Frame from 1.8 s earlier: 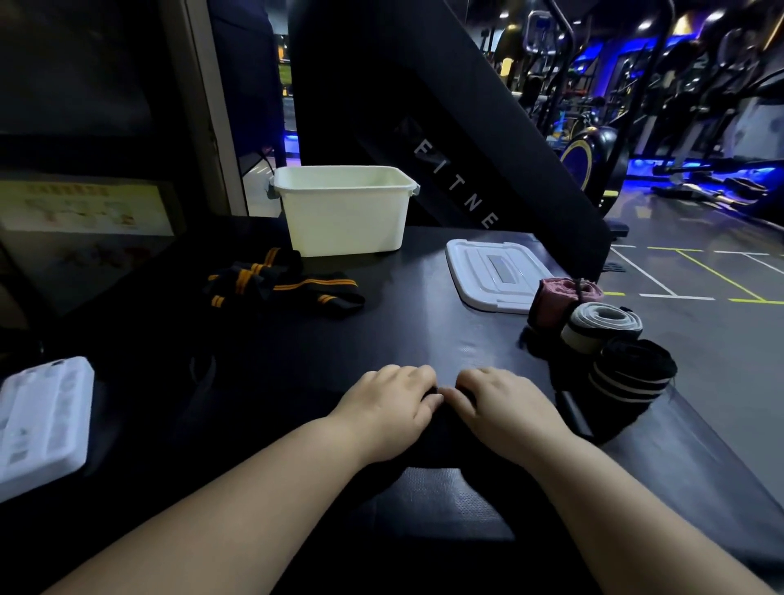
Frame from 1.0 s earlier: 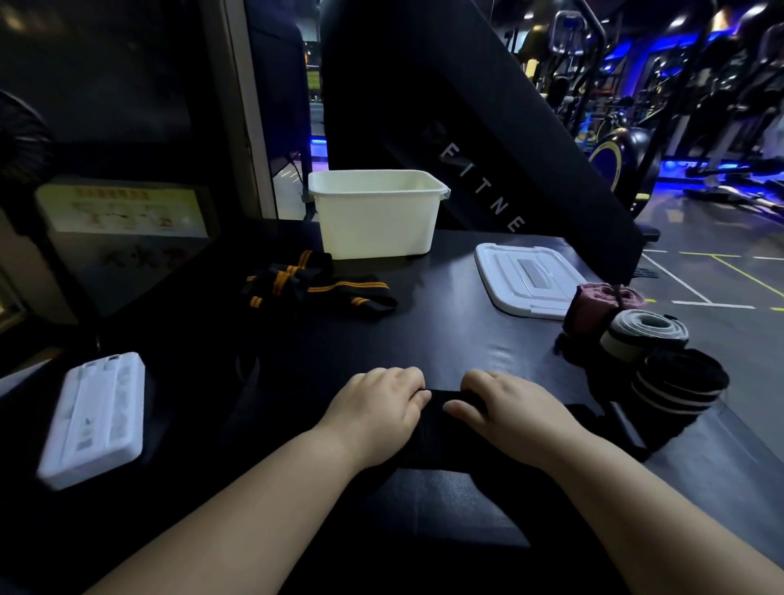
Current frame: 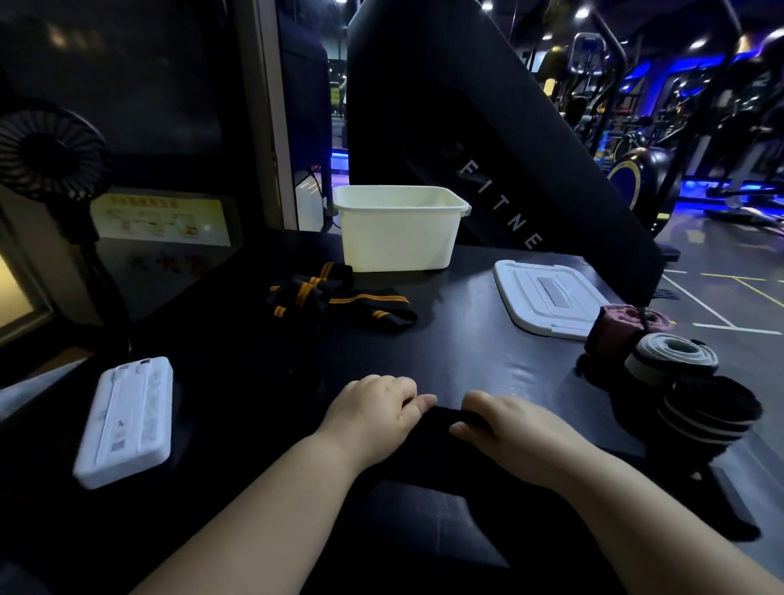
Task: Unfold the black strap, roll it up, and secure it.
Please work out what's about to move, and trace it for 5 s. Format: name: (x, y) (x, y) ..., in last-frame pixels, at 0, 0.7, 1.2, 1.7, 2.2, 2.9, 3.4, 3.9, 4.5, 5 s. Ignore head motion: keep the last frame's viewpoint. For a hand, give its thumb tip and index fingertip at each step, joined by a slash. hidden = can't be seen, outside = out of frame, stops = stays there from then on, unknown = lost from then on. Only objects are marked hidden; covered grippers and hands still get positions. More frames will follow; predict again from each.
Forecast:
black wrist wrap strap: (441, 451) (463, 457) (515, 456) (535, 445) (518, 424) (482, 379) (478, 379) (488, 381) (496, 396) (495, 401)
left hand: (435, 392)/(400, 411) (442, 394)/(414, 409) (494, 382)/(476, 374) (504, 376)/(489, 358) (490, 363)/(479, 341) (471, 342)/(462, 320) (469, 349)/(462, 324) (484, 409)/(484, 365) (481, 468)/(494, 470) (486, 480)/(508, 483)
right hand: (447, 423)/(469, 418) (474, 432)/(484, 424) (505, 418)/(532, 423) (518, 375)/(546, 386) (507, 362)/(536, 375) (477, 321)/(477, 303) (480, 332)/(476, 321) (510, 432)/(496, 372) (542, 486)/(527, 480) (537, 516)/(523, 489)

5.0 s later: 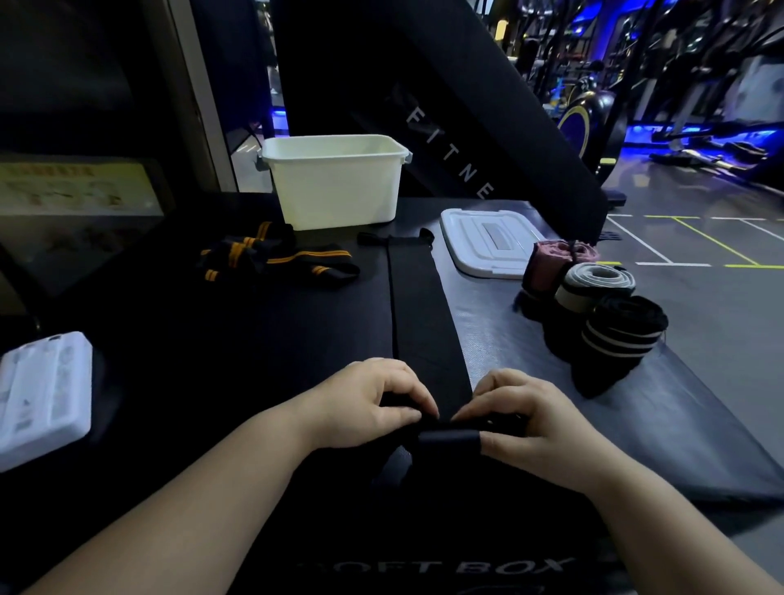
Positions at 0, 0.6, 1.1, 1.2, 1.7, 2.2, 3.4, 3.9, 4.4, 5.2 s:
left hand: (419, 413)/(439, 413) (418, 465)/(443, 427) (438, 465)/(437, 438) (439, 469)/(438, 441) (452, 444)/(434, 451) (447, 471)/(444, 434) (442, 416)/(447, 410) (436, 405)/(439, 403) (437, 402)/(425, 406) (439, 425)/(435, 402)
right hand: (465, 439)/(451, 416) (486, 450)/(462, 429) (461, 464)/(461, 421) (459, 464)/(463, 426) (458, 475)/(454, 422) (457, 466)/(453, 425) (453, 426)/(443, 419) (451, 409)/(438, 396) (445, 456)/(446, 413) (452, 444)/(443, 396)

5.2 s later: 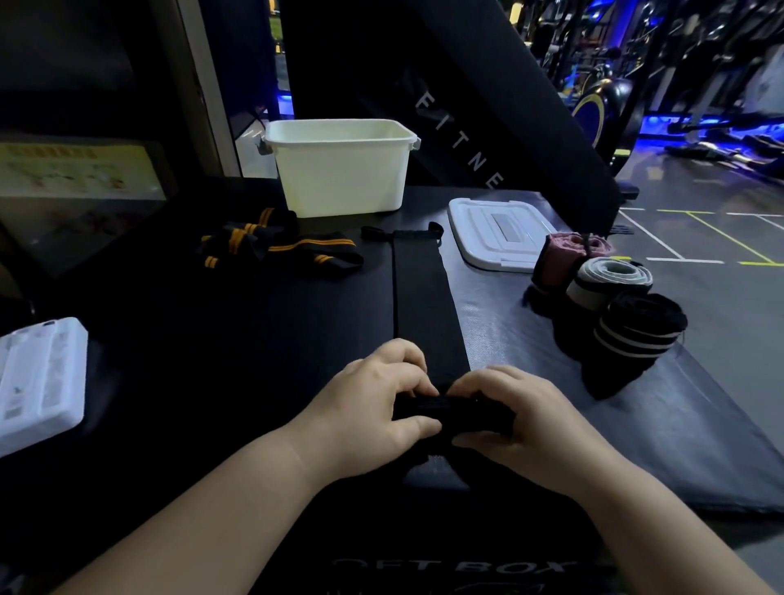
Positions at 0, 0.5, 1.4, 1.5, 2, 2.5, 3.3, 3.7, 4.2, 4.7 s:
black wrist wrap strap: (430, 334) (429, 323) (428, 317) (428, 317) (428, 319) (424, 312) (428, 305) (429, 307) stops
left hand: (442, 424)/(439, 399) (433, 377)/(436, 374) (436, 356)/(430, 353) (434, 357)/(432, 358) (434, 393)/(432, 351) (428, 366)/(427, 343) (423, 344)/(421, 329) (423, 333)/(406, 316) (423, 339)/(427, 330) (425, 370)/(434, 326)
right hand: (455, 445)/(447, 394) (448, 398)/(444, 379) (443, 376)/(453, 369) (445, 382)/(450, 367) (454, 390)/(446, 357) (453, 373)/(449, 347) (448, 343)/(455, 346) (445, 334)/(468, 357) (446, 336)/(462, 338) (456, 342)/(450, 331)

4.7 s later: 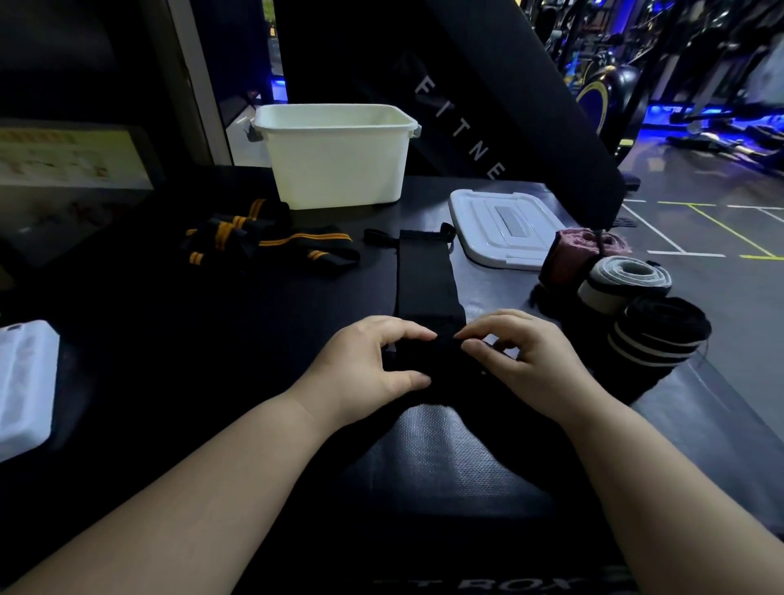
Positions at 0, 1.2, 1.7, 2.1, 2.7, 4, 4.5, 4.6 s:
left hand: (427, 379)/(437, 331) (424, 341)/(426, 329) (422, 336)/(434, 319) (423, 345)/(432, 313) (421, 371)/(429, 311) (428, 332)/(407, 339) (430, 373)/(427, 306) (428, 371)/(424, 302)
right hand: (460, 349)/(454, 338) (456, 344)/(449, 332) (452, 335)/(449, 329) (455, 341)/(453, 322) (456, 375)/(450, 317) (451, 347)/(453, 333) (450, 368)/(445, 320) (449, 375)/(445, 318)

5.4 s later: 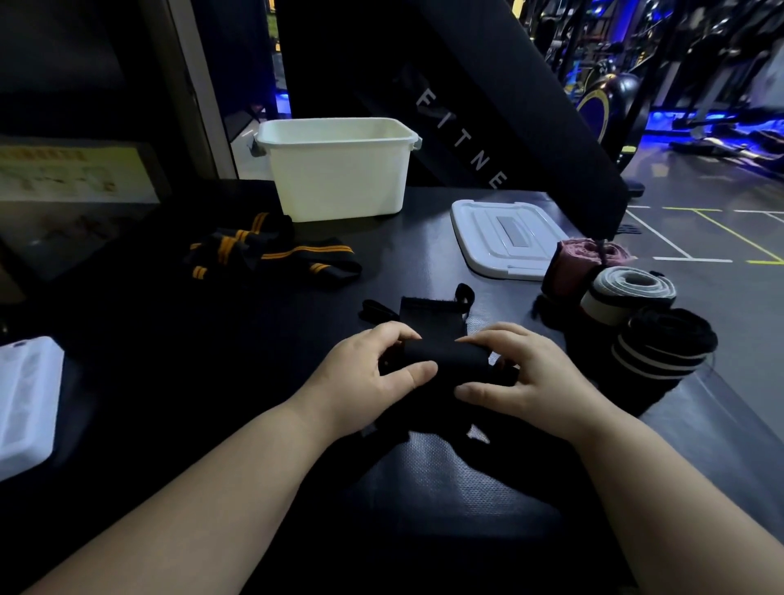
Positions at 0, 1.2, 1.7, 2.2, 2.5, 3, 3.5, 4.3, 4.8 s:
black wrist wrap strap: (439, 356) (438, 350) (435, 338) (427, 322) (432, 296) (415, 273) (419, 282) (416, 289) (420, 293)
left hand: (432, 366)/(426, 346) (424, 336)/(419, 325) (412, 340)/(386, 348) (426, 308)/(402, 343) (441, 282)/(421, 301) (430, 295)/(409, 254) (436, 314)/(422, 261) (433, 325)/(427, 272) (435, 325)/(428, 274)
right hand: (457, 393)/(450, 347) (460, 351)/(449, 332) (448, 333)/(457, 319) (431, 313)/(482, 323) (432, 300)/(477, 309) (420, 308)/(440, 253) (443, 293)/(445, 255) (429, 288)/(438, 276) (446, 280)/(441, 276)

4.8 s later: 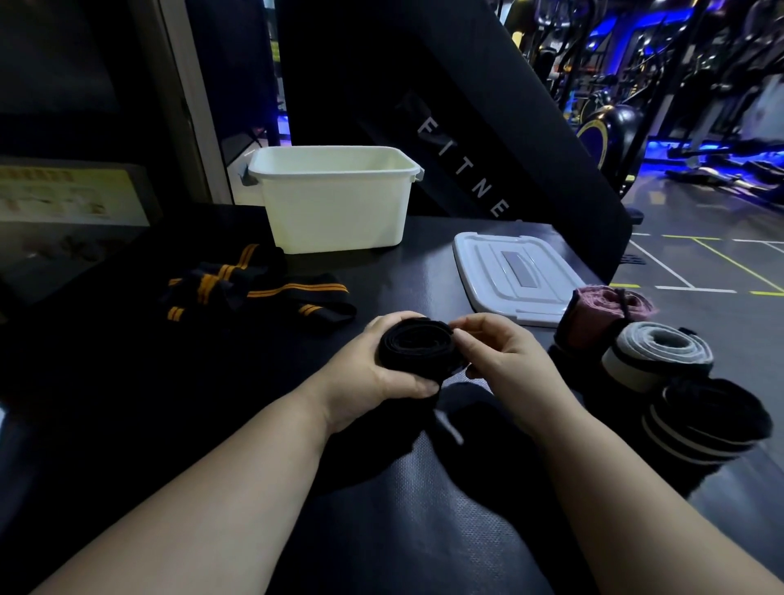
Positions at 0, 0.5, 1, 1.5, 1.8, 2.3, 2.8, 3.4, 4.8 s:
left hand: (438, 393)/(429, 326) (436, 398)/(431, 328) (432, 395)/(435, 329) (434, 396)/(436, 335) (436, 403)/(440, 336) (429, 403)/(438, 339) (440, 369)/(421, 325) (416, 383)/(405, 288) (436, 365)/(413, 322)
right hand: (451, 334)/(445, 331) (442, 341)/(441, 342) (457, 330)/(451, 334) (459, 332)/(471, 333) (471, 321)/(489, 336) (464, 327)/(472, 335) (444, 322)/(441, 328) (438, 341)/(447, 350) (444, 352)/(452, 360)

